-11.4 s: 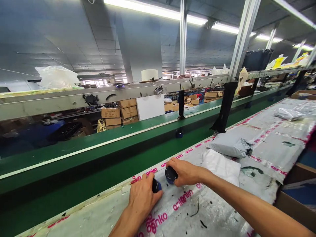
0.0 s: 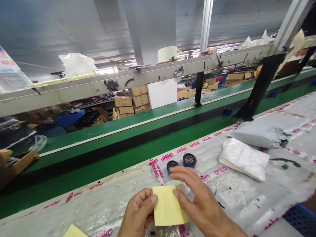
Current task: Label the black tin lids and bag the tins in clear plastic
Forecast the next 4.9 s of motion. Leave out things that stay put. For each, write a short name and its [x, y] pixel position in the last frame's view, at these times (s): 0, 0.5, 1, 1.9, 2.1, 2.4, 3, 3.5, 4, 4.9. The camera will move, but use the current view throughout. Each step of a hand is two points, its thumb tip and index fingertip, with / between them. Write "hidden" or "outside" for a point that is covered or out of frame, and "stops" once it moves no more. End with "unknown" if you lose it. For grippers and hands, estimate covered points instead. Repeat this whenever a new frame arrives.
yellow label sheet: [169, 205] [162, 195] [165, 193] [165, 196] [163, 202] [152, 186] [148, 184] [148, 187] stops
left hand: [160, 194]/[157, 201] [155, 190]/[153, 193] [153, 188]/[160, 188] [157, 188]/[160, 199] [161, 191]/[162, 200] [153, 185]/[151, 184] [151, 188]/[145, 181] [152, 192]/[146, 189] [151, 191]/[146, 189] [152, 189]/[148, 187]
right hand: [179, 189]/[172, 180] [170, 198]/[167, 179] [171, 194]/[167, 179] [172, 185]/[167, 176] [169, 185]/[160, 178] [173, 178]/[168, 172] [156, 198]/[154, 196] [160, 198]/[161, 201] [160, 198]/[160, 203] [164, 200]/[160, 207]

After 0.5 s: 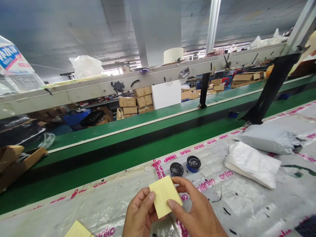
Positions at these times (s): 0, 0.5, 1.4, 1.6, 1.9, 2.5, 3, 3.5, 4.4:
yellow label sheet: [165, 196] [168, 195] [168, 198] [166, 203] [155, 187] [151, 185] [151, 188] stops
left hand: [158, 191]/[156, 194] [156, 189]/[163, 189] [160, 190]/[163, 201] [164, 193]/[165, 201] [156, 186]/[154, 185] [154, 189]/[147, 182] [155, 193]/[149, 189] [153, 192]/[149, 190] [155, 190]/[150, 188]
right hand: [173, 201]/[171, 180] [174, 196]/[171, 181] [176, 187]/[170, 177] [173, 187]/[163, 179] [176, 180]/[172, 174] [159, 200]/[157, 197] [163, 200]/[164, 202] [162, 199]/[162, 204] [167, 202]/[163, 208]

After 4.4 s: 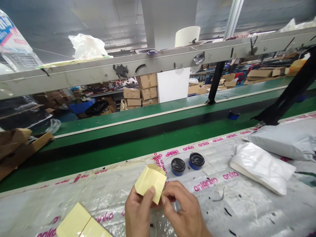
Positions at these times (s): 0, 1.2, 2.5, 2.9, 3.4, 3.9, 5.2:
yellow label sheet: [151, 183] [152, 182] [163, 198] [164, 202] [162, 207] [165, 209] [163, 206]
left hand: [155, 184]/[150, 180] [162, 189]/[154, 182] [159, 185]/[160, 193] [160, 184]/[164, 188] [164, 184]/[169, 184] [165, 185]/[172, 192] [163, 183]/[160, 196]
right hand: [166, 197]/[162, 203] [166, 194]/[165, 199] [169, 184]/[163, 177] [171, 183]/[167, 172] [169, 188]/[163, 178] [170, 187]/[165, 186] [165, 191]/[171, 193]

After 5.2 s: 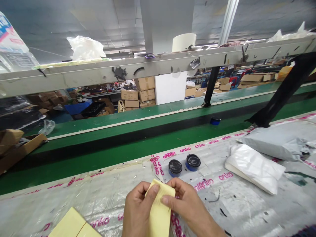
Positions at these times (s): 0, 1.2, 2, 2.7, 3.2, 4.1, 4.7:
yellow label sheet: [160, 208] [168, 209] [169, 213] [169, 218] [166, 218] [166, 207] [157, 203]
left hand: [160, 185]/[158, 198] [165, 188]/[163, 199] [164, 186]/[163, 199] [172, 198]/[171, 204] [170, 198]/[167, 207] [165, 200]/[168, 204] [155, 186]/[158, 173]
right hand: [163, 193]/[168, 195] [165, 191]/[169, 198] [164, 193]/[166, 205] [172, 196]/[171, 199] [171, 195]/[167, 194] [177, 201]/[175, 203] [179, 190]/[178, 192]

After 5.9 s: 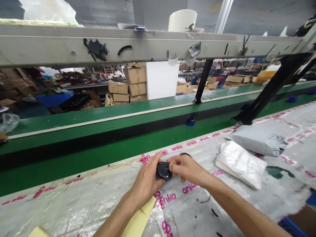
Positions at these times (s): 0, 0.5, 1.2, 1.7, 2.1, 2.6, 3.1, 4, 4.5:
left hand: [161, 180]/[163, 153] [161, 181]/[164, 153] [161, 181]/[164, 154] [160, 181]/[164, 153] [161, 181]/[164, 154] [161, 181]/[165, 155] [162, 181]/[165, 155] [151, 164]/[154, 152] [142, 153]/[145, 153]
right hand: [172, 169]/[174, 173] [170, 172]/[173, 175] [172, 172]/[174, 174] [172, 172]/[172, 175] [172, 173]/[171, 175] [172, 173]/[173, 175] [170, 169]/[170, 172] [163, 184]/[164, 181] [157, 198]/[156, 183]

